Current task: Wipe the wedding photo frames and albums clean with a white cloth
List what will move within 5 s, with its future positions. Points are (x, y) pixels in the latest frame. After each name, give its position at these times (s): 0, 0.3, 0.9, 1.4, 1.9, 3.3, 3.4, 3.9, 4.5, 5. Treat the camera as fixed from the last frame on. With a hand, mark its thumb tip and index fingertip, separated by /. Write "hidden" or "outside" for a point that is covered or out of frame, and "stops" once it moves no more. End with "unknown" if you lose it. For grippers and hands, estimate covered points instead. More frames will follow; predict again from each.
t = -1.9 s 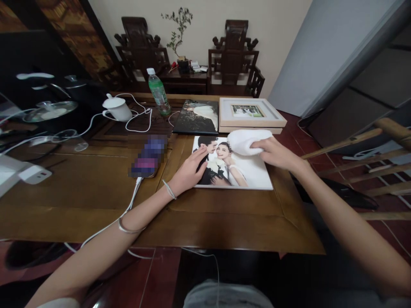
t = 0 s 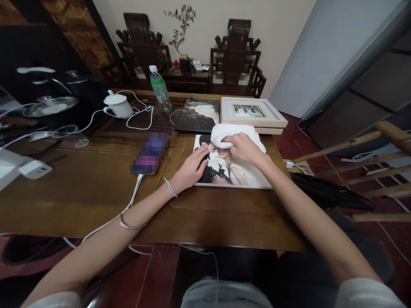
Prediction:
white fluffy cloth: (236, 139) (242, 167) (235, 144) (231, 187) (237, 142) (253, 151) (249, 143) (262, 170) (250, 140) (264, 178)
left hand: (208, 160)/(213, 149) (207, 160)/(214, 149) (208, 157)/(213, 148) (204, 153)/(209, 143) (211, 162)/(215, 151) stops
right hand: (235, 149)/(221, 149) (245, 185)/(225, 181) (233, 158)/(219, 155) (238, 212)/(219, 215) (232, 153)/(217, 150) (266, 167)/(249, 166) (263, 156)/(247, 154) (273, 193)/(251, 189) (265, 152)/(253, 153) (276, 202)/(252, 198)

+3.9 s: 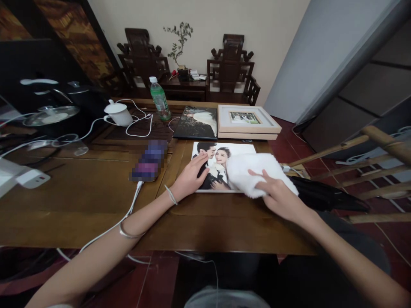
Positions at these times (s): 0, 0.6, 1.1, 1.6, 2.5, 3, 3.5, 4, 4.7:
white fluffy cloth: (259, 175) (247, 146) (261, 182) (246, 151) (248, 173) (238, 150) (242, 177) (232, 147) (237, 157)
right hand: (270, 196)/(249, 193) (261, 157)/(249, 158) (273, 205)/(250, 202) (258, 165)/(241, 164) (254, 190)/(233, 190) (238, 164)/(223, 162) (246, 195)/(225, 191) (230, 159)/(218, 159) (236, 169)/(220, 167)

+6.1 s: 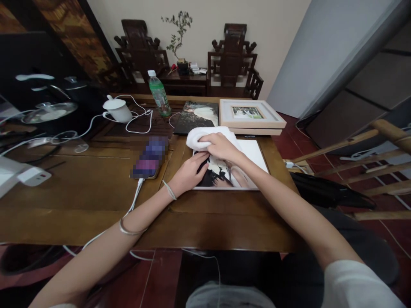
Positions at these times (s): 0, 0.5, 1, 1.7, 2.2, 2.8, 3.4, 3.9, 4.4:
white fluffy cloth: (211, 139) (257, 150) (258, 164) (262, 175) (258, 153) (265, 176) (253, 143) (268, 177) (253, 159)
right hand: (212, 147)/(198, 148) (262, 168)/(245, 163) (269, 183)/(249, 181) (275, 199)/(256, 199) (267, 169)/(248, 165) (275, 201)/(255, 198) (265, 158)/(249, 156) (281, 202)/(261, 201) (262, 177)/(242, 175)

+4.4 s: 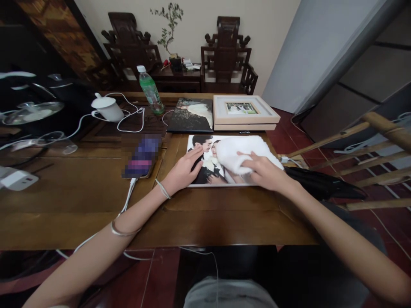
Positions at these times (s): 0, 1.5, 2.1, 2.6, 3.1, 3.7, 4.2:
white fluffy cloth: (247, 155) (231, 140) (239, 176) (229, 144) (239, 183) (215, 152) (254, 168)
left hand: (204, 161)/(208, 149) (204, 161)/(207, 149) (204, 161)/(205, 147) (200, 159)/(204, 147) (199, 160)/(205, 147) (193, 151)/(198, 137) (205, 161)/(203, 146)
right hand: (256, 172)/(236, 171) (231, 155)/(216, 152) (250, 196)/(224, 195) (228, 159)/(212, 153) (255, 206)/(227, 206) (212, 174)/(198, 172) (266, 192)/(245, 193)

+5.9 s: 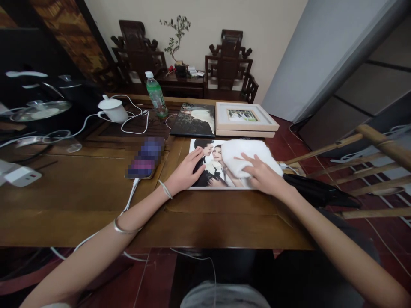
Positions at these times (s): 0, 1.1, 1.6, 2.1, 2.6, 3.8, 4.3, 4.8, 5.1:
white fluffy cloth: (249, 158) (246, 156) (247, 157) (250, 177) (236, 143) (230, 142) (236, 186) (228, 146) (227, 145)
right hand: (256, 177)/(239, 175) (253, 173)/(234, 170) (256, 175)/(237, 172) (261, 200)/(239, 200) (240, 155)/(225, 154) (228, 155)/(215, 153) (242, 211)/(224, 211) (227, 159)/(213, 157) (225, 157)/(212, 154)

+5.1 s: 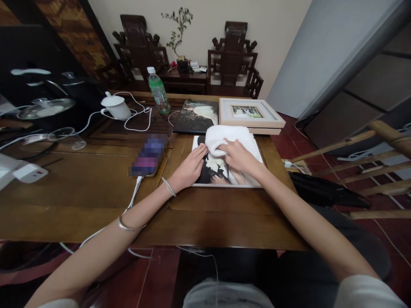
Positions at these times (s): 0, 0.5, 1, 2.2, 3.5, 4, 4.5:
white fluffy cloth: (231, 142) (238, 183) (227, 144) (213, 138) (254, 156) (255, 154) (256, 171)
right hand: (229, 154)/(215, 152) (241, 208)/(221, 205) (222, 161)/(208, 155) (214, 147)/(199, 146) (264, 173)/(245, 172) (263, 172)/(245, 169) (269, 193)/(247, 193)

